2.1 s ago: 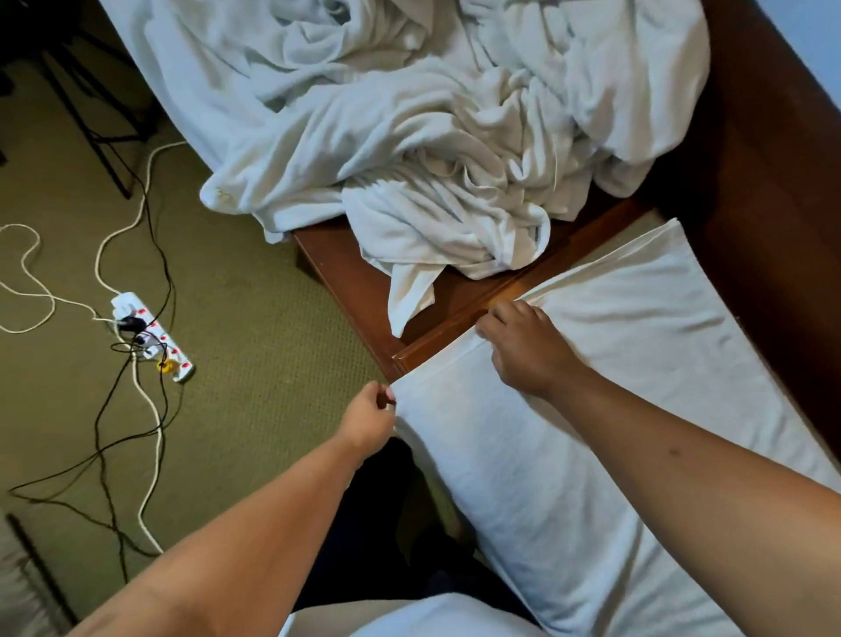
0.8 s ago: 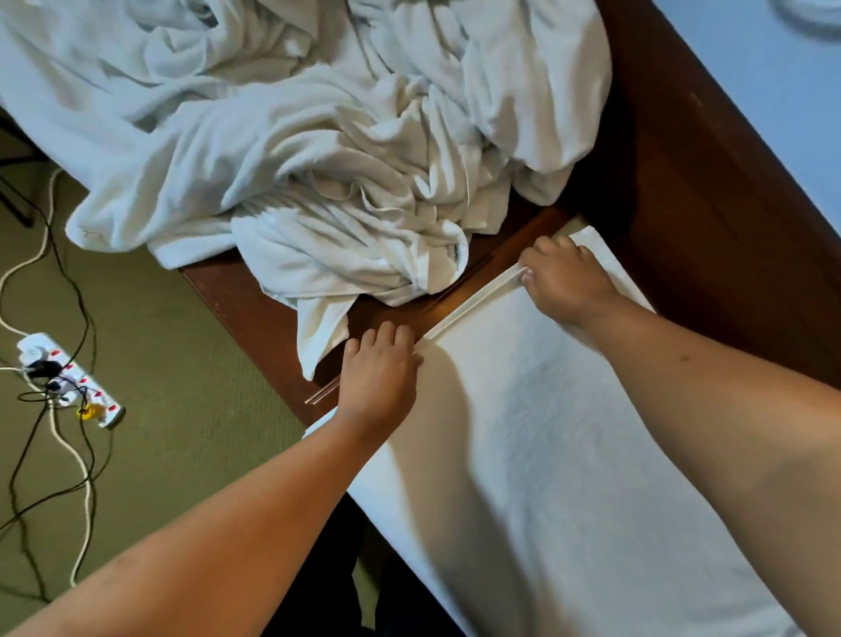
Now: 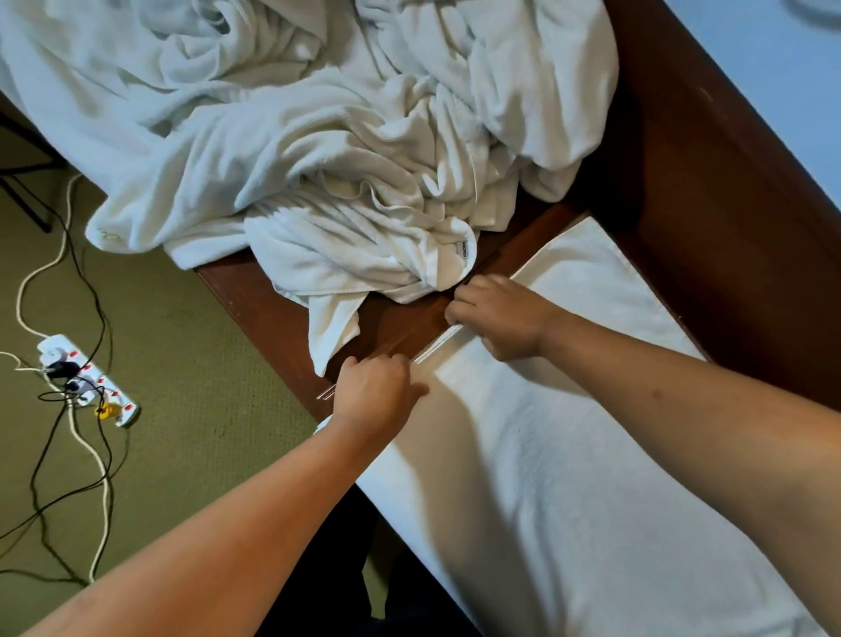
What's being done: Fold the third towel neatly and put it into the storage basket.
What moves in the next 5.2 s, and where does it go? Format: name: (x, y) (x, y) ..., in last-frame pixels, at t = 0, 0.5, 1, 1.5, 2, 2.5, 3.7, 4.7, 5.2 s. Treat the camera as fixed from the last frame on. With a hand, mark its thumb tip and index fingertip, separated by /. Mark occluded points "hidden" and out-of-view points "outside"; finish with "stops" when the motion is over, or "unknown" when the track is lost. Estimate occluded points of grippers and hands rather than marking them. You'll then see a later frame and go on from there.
white hotel towel with gold lettering: (565, 466) (613, 547) (623, 587) (628, 577) (611, 557) (614, 520) (614, 520) (601, 511) (613, 532)
left hand: (427, 377)/(397, 369) (382, 533)/(384, 531) outside outside outside/(348, 636) (485, 615)/(513, 566) (706, 392)/(704, 334) outside/(612, 578) outside/(553, 596)
right hand: (493, 333)/(459, 323) (617, 354)/(600, 349) (723, 576)/(742, 534) outside outside (511, 616)/(545, 572) (714, 424)/(756, 413) outside outside

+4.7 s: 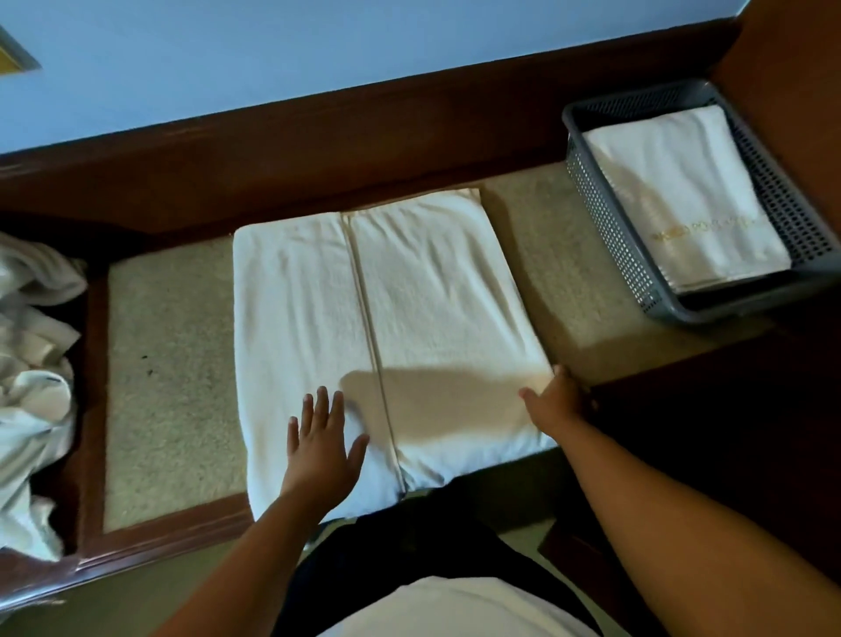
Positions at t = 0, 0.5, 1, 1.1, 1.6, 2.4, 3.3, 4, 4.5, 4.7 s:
white hotel towel with gold lettering: (388, 348) (377, 354) (337, 386) (334, 391) (337, 370) (330, 373) (332, 369) (335, 361) (335, 345) (329, 338)
left hand: (362, 430)/(331, 389) (312, 497)/(288, 448) (176, 610)/(155, 552) (168, 622)/(148, 563) (237, 597)/(241, 540) (310, 478)/(288, 431) (266, 278)/(262, 265) (268, 243)/(270, 248) (250, 234)/(247, 240) (246, 229)/(246, 240)
right hand: (518, 390)/(549, 373) (484, 430)/(493, 394) (290, 539)/(288, 486) (278, 563)/(269, 506) (404, 548)/(412, 507) (388, 385)/(378, 357) (347, 266)/(328, 220) (340, 225)/(343, 223) (343, 219)/(352, 223) (340, 211)/(346, 215)

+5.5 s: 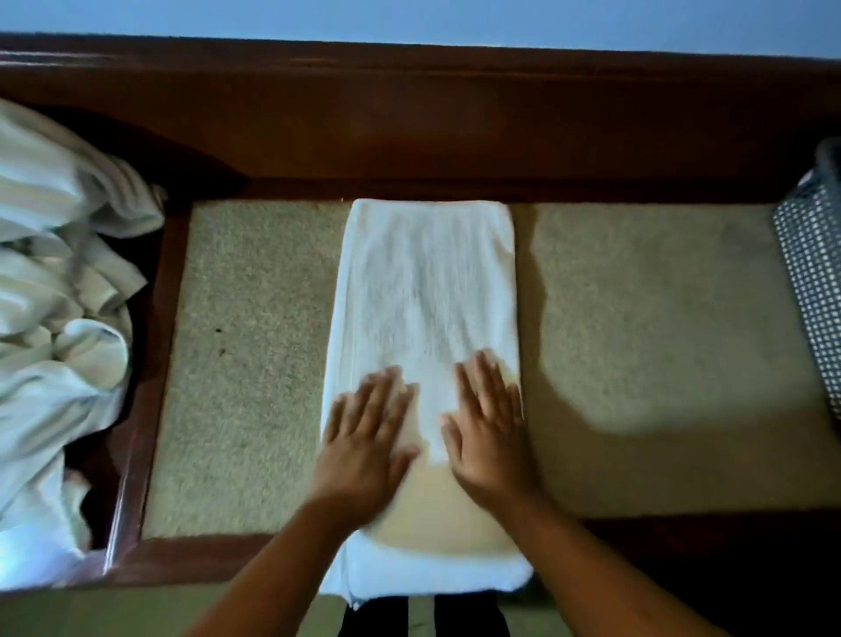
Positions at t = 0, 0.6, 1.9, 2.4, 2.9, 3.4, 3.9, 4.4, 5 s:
white hotel towel with gold lettering: (424, 381) (424, 381) (428, 441) (431, 470) (435, 505) (432, 543) (440, 608) (441, 560) (442, 458)
left hand: (414, 439)/(400, 382) (277, 635)/(308, 584) outside outside outside outside unknown
right hand: (448, 420)/(460, 371) (482, 593)/(517, 535) outside outside outside outside outside outside (674, 560)/(655, 545)

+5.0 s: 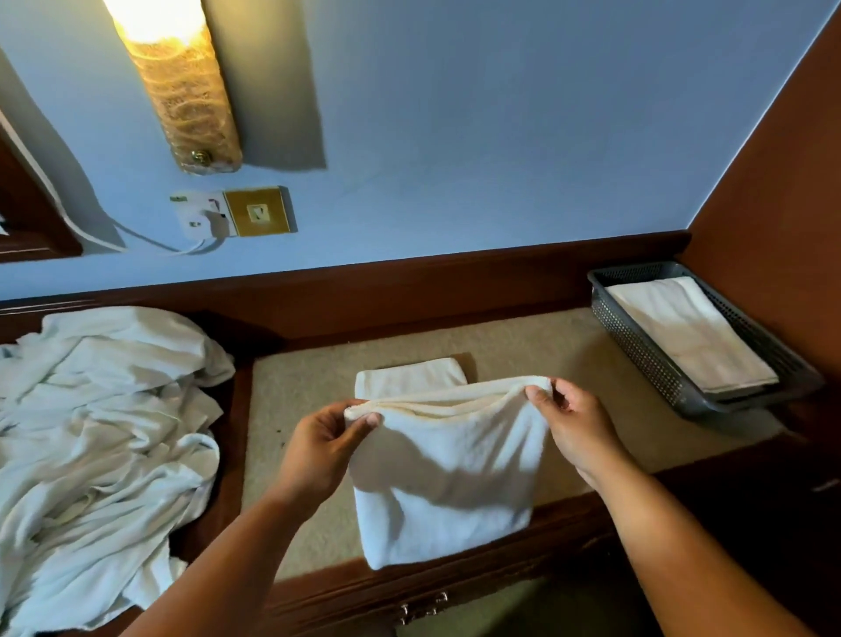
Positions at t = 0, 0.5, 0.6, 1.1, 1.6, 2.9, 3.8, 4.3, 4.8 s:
white hotel towel with gold lettering: (444, 466) (425, 443) (424, 439) (424, 434) (421, 430) (372, 436) (433, 537) (437, 527) (598, 515)
left hand: (373, 415)/(382, 410) (367, 375)/(369, 378) (363, 369)/(362, 373) (365, 366)/(358, 374) (384, 371)/(364, 380) (348, 484)/(333, 498) (404, 605)/(405, 592) (396, 519)/(402, 517) (556, 486)/(564, 473)
right hand: (527, 387)/(528, 397) (483, 360)/(485, 361) (473, 354)/(478, 355) (459, 353)/(467, 361) (444, 356)/(456, 366) (420, 476)/(433, 491) (513, 607)/(518, 596) (487, 516)/(485, 512) (673, 535)/(665, 546)

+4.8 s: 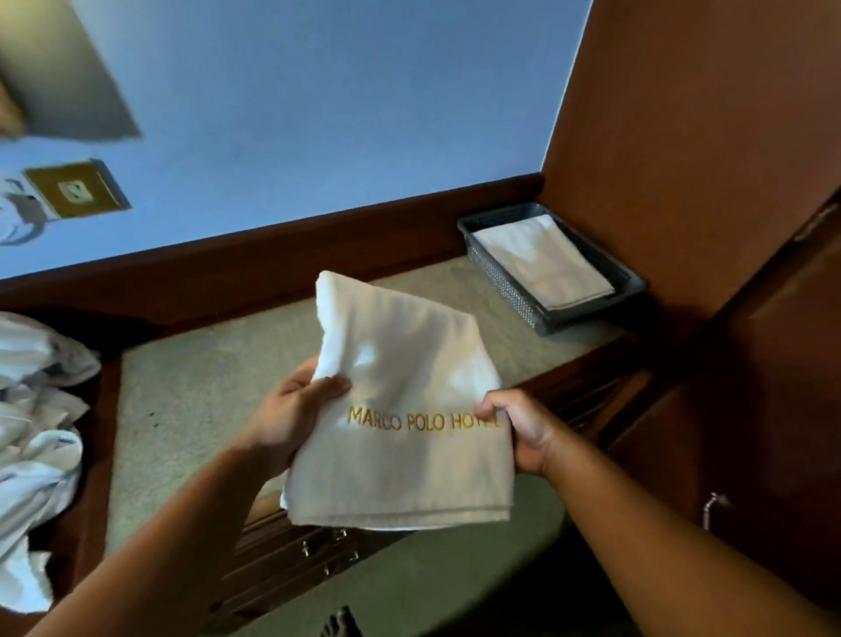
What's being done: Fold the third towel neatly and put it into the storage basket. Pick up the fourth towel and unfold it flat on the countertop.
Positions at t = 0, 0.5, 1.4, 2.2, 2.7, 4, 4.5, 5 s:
white hotel towel with gold lettering: (401, 407) (564, 319) (546, 247) (560, 214) (554, 238) (550, 248) stops
left hand: (351, 387)/(362, 376) (485, 270)/(498, 260) (506, 214)/(506, 216) (547, 208)/(538, 204) (555, 231)/(531, 194) (535, 260)/(512, 236) (482, 401)/(464, 360) (192, 560)/(184, 510)
right hand: (475, 414)/(464, 423) (665, 323)/(647, 314) (608, 238)/(599, 235) (593, 202)/(598, 190) (575, 258)/(568, 230) (597, 270)/(608, 245) (556, 365)/(548, 332) (312, 476)/(308, 440)

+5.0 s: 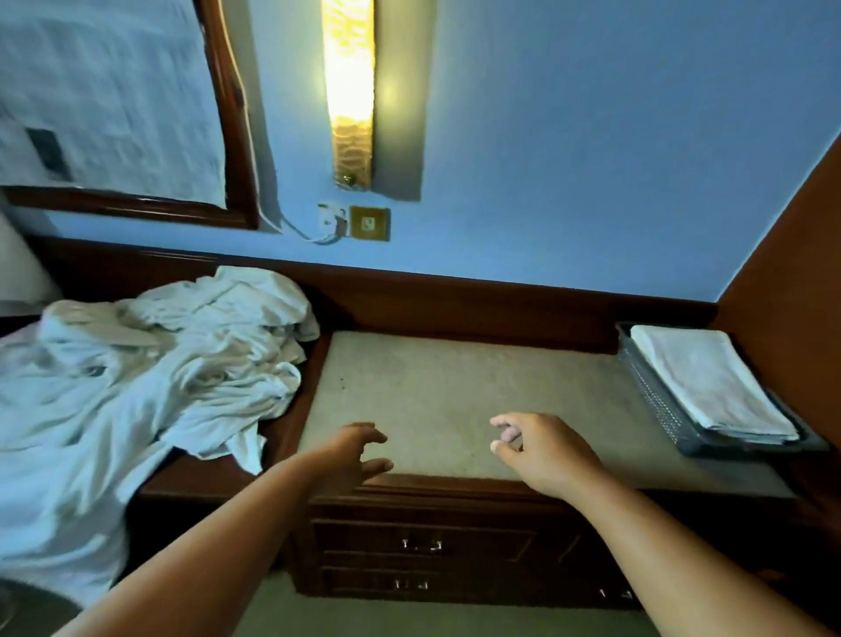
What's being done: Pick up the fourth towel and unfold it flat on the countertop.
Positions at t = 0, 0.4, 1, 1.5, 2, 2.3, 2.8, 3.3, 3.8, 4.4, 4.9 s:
white hotel towel with gold lettering: (184, 361) (184, 361) (163, 348) (147, 336) (340, 305) (488, 342) (523, 347) (508, 290) (531, 221) (602, 240) (605, 312)
left hand: (393, 464)/(386, 435) (198, 427)/(196, 414) (168, 381)/(156, 397) (178, 313)/(161, 322) (339, 186)/(333, 209) (458, 226)/(460, 235) (545, 216)/(534, 210) (539, 112)/(581, 92) outside (644, 36)/(620, 42) (610, 87)/(599, 96)
right hand: (492, 440)/(489, 419) (284, 408)/(288, 399) (228, 386)/(232, 381) (199, 367)/(212, 352) (366, 307)/(373, 324) (561, 232)/(575, 240) (617, 202)/(631, 185) (609, 145)/(604, 136) (650, 49)/(686, 51) outside (785, 212)/(786, 193)

